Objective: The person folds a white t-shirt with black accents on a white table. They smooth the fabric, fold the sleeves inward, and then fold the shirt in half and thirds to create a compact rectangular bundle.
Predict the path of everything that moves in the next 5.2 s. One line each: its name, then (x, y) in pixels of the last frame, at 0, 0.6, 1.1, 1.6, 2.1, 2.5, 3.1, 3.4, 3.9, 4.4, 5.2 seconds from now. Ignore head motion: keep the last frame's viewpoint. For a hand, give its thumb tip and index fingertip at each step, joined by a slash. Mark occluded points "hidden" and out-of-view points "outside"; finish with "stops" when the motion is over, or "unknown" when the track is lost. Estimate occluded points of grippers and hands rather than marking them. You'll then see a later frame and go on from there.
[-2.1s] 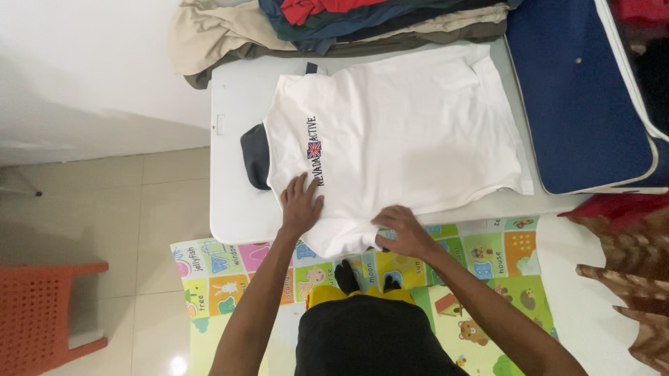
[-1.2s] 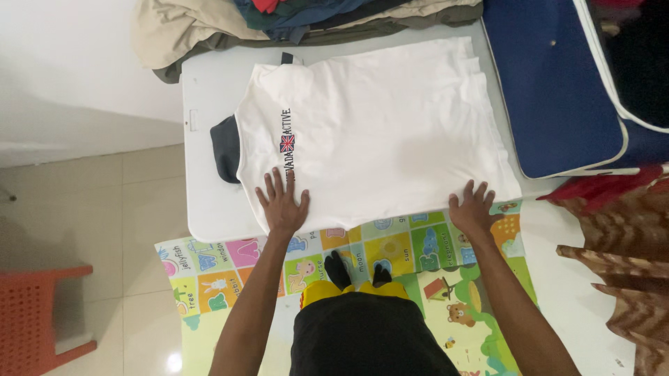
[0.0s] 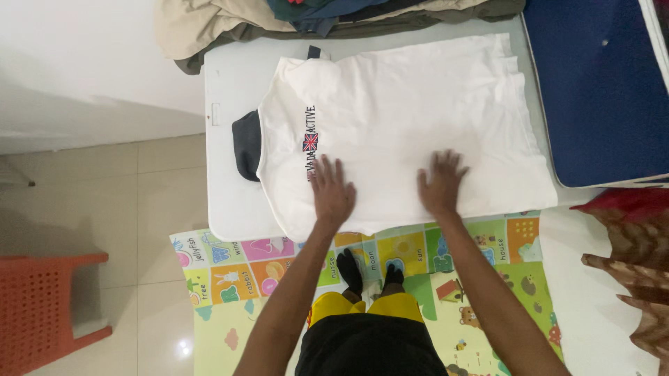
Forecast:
white t-shirt with black collar: (397, 139) (397, 139) (397, 139) (397, 139) (397, 139) (397, 139) (397, 139) (397, 139) (394, 135) (391, 139) (391, 152)
left hand: (352, 183)/(335, 159) (309, 172)/(284, 150) (360, 158)/(345, 134) (337, 137)/(317, 121) (360, 115)/(339, 93) (350, 100)/(326, 81) (371, 98)/(349, 77) (371, 101)/(350, 80) (320, 54)/(316, 47) (309, 51)/(303, 45) (328, 89)/(318, 71)
right hand: (420, 170)/(438, 150) (481, 162)/(506, 152) (388, 154)/(395, 135) (474, 135)/(490, 121) (419, 112)/(429, 93) (441, 94)/(453, 78) (481, 68)/(497, 50) (475, 69)/(486, 48) (439, 54)/(437, 35) (432, 51)/(431, 34) (417, 74)/(431, 56)

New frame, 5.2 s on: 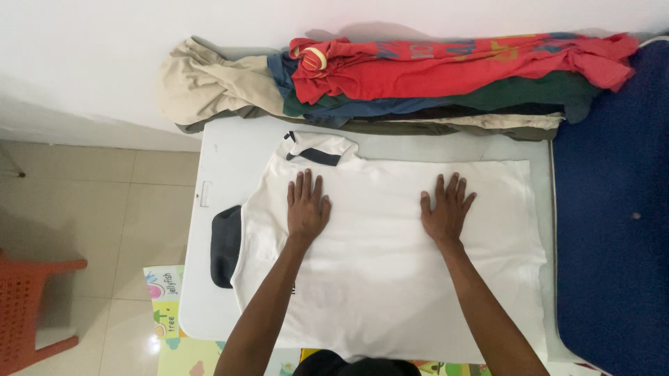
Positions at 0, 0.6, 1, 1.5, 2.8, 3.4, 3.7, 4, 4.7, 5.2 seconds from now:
left hand: (326, 199)/(318, 177) (325, 210)/(316, 190) (372, 194)/(369, 172) (301, 188)/(287, 164) (360, 272)/(350, 247) (357, 307)/(349, 279) (304, 324)/(296, 299) (284, 330)/(271, 304) (335, 306)/(323, 279) (333, 259)/(316, 236)
right hand: (424, 195)/(442, 177) (424, 207)/(442, 189) (374, 189)/(377, 171) (498, 186)/(517, 169) (434, 271)/(447, 250) (391, 304)/(405, 282) (461, 328)/(480, 310) (467, 334)/(488, 319) (411, 305)/(428, 286) (460, 263)/(478, 248)

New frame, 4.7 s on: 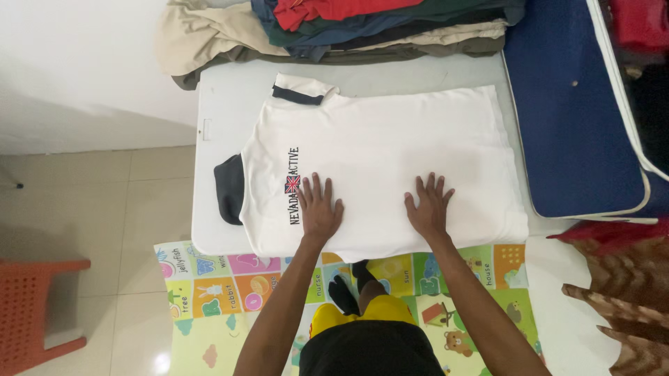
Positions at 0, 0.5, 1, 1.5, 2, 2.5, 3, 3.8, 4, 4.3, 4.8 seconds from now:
white t-shirt with black collar: (378, 172) (378, 172) (378, 172) (382, 173) (377, 177) (382, 182) (381, 184) (379, 191) stops
left hand: (340, 200)/(326, 179) (333, 160)/(315, 142) (330, 134)/(312, 115) (305, 103)/(309, 69) (299, 85)/(295, 78) (283, 119)/(282, 119) (285, 159)/(283, 156) (295, 176)/(289, 179) (282, 178)/(279, 172) (291, 187)/(277, 178) (284, 189)/(271, 182)
right hand: (408, 195)/(421, 179) (445, 153)/(459, 139) (465, 130)/(481, 118) (471, 103)/(467, 82) (475, 98)/(476, 92) (482, 116)/(485, 110) (480, 136)/(489, 121) (483, 137)/(485, 133) (495, 136)/(497, 130) (485, 147)/(489, 141) (494, 155)/(491, 153)

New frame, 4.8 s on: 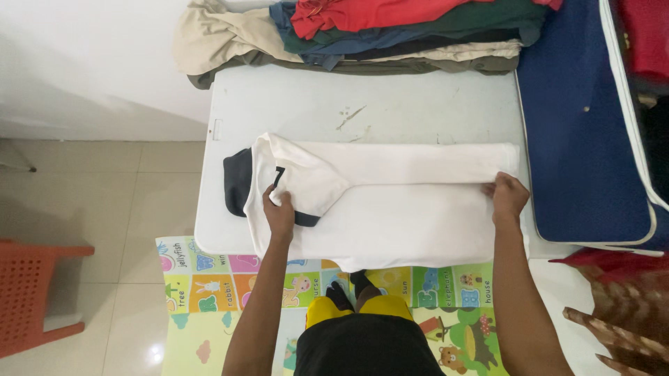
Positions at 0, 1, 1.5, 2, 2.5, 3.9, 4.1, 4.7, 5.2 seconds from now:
white t-shirt with black collar: (380, 203) (387, 194) (378, 190) (374, 192) (363, 196) (367, 197) (371, 198) (382, 197) (378, 197)
left hand: (286, 194)/(274, 186) (270, 166)/(273, 157) (263, 162)/(259, 146) (262, 154)/(260, 141) (264, 135)/(263, 148) (279, 168)/(266, 147) (290, 169)/(283, 150) (362, 188)/(366, 173) (370, 177)/(372, 171)
right hand: (499, 177)/(495, 175) (337, 167)/(337, 161) (299, 200)/(295, 196) (290, 197)/(287, 190) (311, 209)/(294, 200) (285, 224)/(286, 221) (287, 224)/(287, 219) (498, 185)/(495, 185) (515, 173)/(519, 177)

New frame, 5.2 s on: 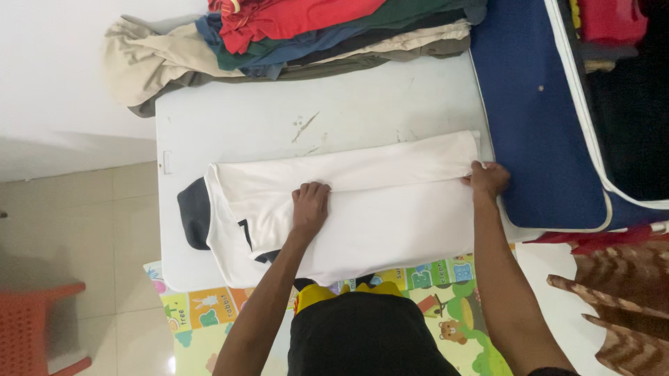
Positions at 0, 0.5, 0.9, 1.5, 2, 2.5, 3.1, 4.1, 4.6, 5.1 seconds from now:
white t-shirt with black collar: (340, 213) (338, 212) (339, 213) (324, 211) (330, 210) (329, 210) (329, 214) stops
left hand: (327, 194)/(328, 188) (328, 196)/(325, 189) (340, 187)/(325, 171) (322, 186)/(307, 167) (375, 186)/(366, 167) (373, 184)/(366, 167) (350, 192)/(349, 178) (197, 183)/(195, 179) (204, 168)/(201, 178) (207, 166)/(207, 181)
right hand: (474, 163)/(479, 165) (477, 165)/(480, 163) (471, 158)/(483, 155) (443, 160)/(451, 148) (446, 135)/(460, 130) (449, 137)/(452, 132) (441, 136)/(449, 139) (447, 133)/(444, 126) (441, 136)/(447, 134) (437, 138)/(445, 138)

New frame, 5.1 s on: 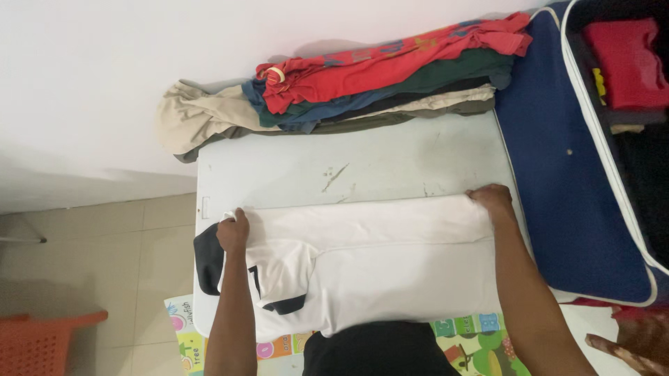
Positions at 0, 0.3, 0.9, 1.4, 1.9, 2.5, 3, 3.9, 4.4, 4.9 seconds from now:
left hand: (240, 211)/(239, 224) (224, 209)/(228, 219) (224, 214)/(226, 216) (234, 246)/(231, 233) (247, 243)/(235, 237) (280, 242)/(273, 224) (343, 230)/(328, 205) (356, 248)/(356, 233) (361, 237)/(362, 233) (373, 237)/(367, 217)
right hand: (468, 195)/(475, 195) (477, 191)/(476, 189) (482, 189)/(478, 187) (486, 204)/(488, 211) (483, 212)/(490, 209) (415, 224)/(428, 209) (389, 217)/(401, 198) (481, 224)/(497, 223) (496, 201)/(503, 197) (485, 208)/(491, 208)

